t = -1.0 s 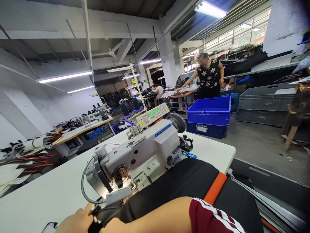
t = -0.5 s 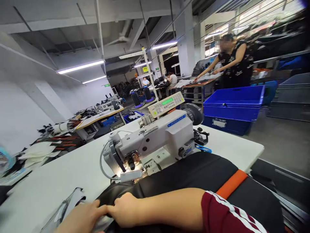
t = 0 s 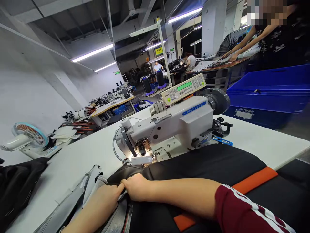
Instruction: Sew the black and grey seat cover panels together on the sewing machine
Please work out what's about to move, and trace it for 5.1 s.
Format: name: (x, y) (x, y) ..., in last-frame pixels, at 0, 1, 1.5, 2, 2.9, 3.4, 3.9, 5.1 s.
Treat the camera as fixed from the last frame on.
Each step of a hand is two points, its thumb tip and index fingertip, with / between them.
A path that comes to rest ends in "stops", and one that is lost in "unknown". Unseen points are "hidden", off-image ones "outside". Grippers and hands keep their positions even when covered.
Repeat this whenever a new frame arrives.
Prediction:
black and grey seat cover with orange stripe: (162, 197) (164, 202) (159, 213) (160, 212) (162, 224) (161, 220) (162, 221) (163, 208)
left hand: (112, 198)/(122, 190) (127, 165)/(129, 169) unknown
right hand: (129, 193)/(126, 188) (134, 182)/(132, 178) (147, 180)/(140, 180) (150, 185)/(140, 179) (140, 200)/(136, 186) (141, 196)/(136, 184) (143, 197)/(137, 184) (147, 178)/(142, 171)

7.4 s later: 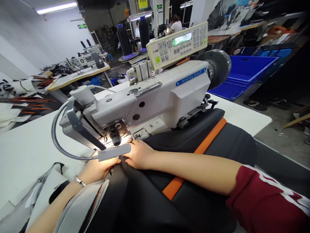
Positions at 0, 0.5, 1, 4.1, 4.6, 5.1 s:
black and grey seat cover with orange stripe: (153, 191) (153, 194) (153, 194) (150, 195) (144, 208) (143, 207)
right hand: (125, 162)/(124, 155) (126, 165)/(127, 161) (126, 164)/(122, 158) (127, 156)/(124, 157) (126, 157)/(122, 155) (125, 157)/(124, 156)

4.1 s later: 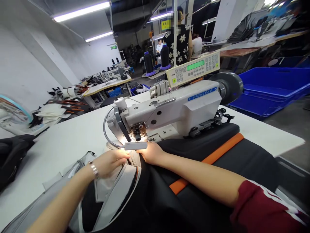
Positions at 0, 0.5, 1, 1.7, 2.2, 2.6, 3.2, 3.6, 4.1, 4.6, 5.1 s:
black and grey seat cover with orange stripe: (160, 189) (154, 201) (153, 199) (155, 196) (158, 196) (158, 196) (157, 193) (155, 194) (153, 196) (138, 205) (140, 202)
left hand: (127, 159)/(132, 161) (94, 192)/(105, 183) (133, 166)/(125, 162) (135, 164)/(135, 161) (128, 154)/(129, 153) (131, 156)/(132, 155) (135, 159)/(139, 154) (135, 159)/(139, 154) outside/(94, 213) unknown
right hand: (142, 154)/(140, 155) (141, 155)/(138, 153) (141, 154)/(140, 154) (141, 160)/(139, 154) (142, 155)/(141, 152) (143, 155)/(141, 153) (142, 155)/(141, 152) (142, 155)/(141, 152) (141, 155)/(139, 151) (139, 158)/(142, 155) (139, 159)/(141, 155)

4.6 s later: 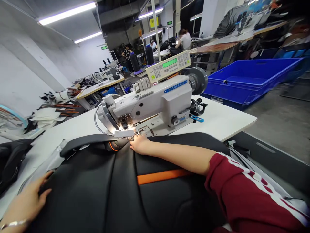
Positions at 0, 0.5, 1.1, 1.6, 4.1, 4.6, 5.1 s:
black and grey seat cover with orange stripe: (131, 184) (131, 181) (132, 176) (130, 177) (117, 198) (108, 202) (99, 181)
right hand: (130, 147)/(133, 146) (130, 148)/(133, 145) (133, 149)/(133, 145) (132, 148)/(133, 146) (182, 212)/(161, 168) outside/(139, 190) (152, 184)/(142, 174)

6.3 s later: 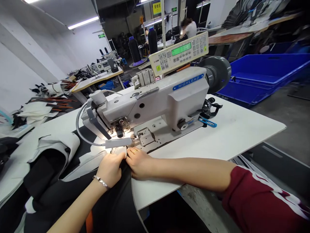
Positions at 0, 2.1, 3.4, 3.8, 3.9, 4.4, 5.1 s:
black and grey seat cover with orange stripe: (87, 188) (89, 186) (71, 210) (79, 200) (80, 197) (87, 198) (89, 192)
right hand: (127, 170)/(127, 158) (131, 183)/(127, 176) outside/(99, 232) outside/(112, 224) outside/(119, 229) outside (132, 221)/(130, 214)

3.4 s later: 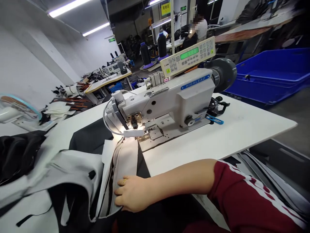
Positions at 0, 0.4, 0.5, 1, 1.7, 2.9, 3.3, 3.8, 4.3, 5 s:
black and grey seat cover with orange stripe: (97, 184) (104, 176) (104, 175) (110, 175) (111, 171) (109, 159) (109, 158) (107, 154) (105, 151) (92, 161)
right hand: (121, 210)/(118, 204) (130, 203)/(129, 197) (141, 209)/(134, 202) (151, 208)/(148, 205) (146, 196)/(143, 191) (142, 180)/(142, 180) (141, 173)/(141, 172) (139, 165)/(138, 164) (139, 161)/(134, 157) (119, 180)/(116, 159)

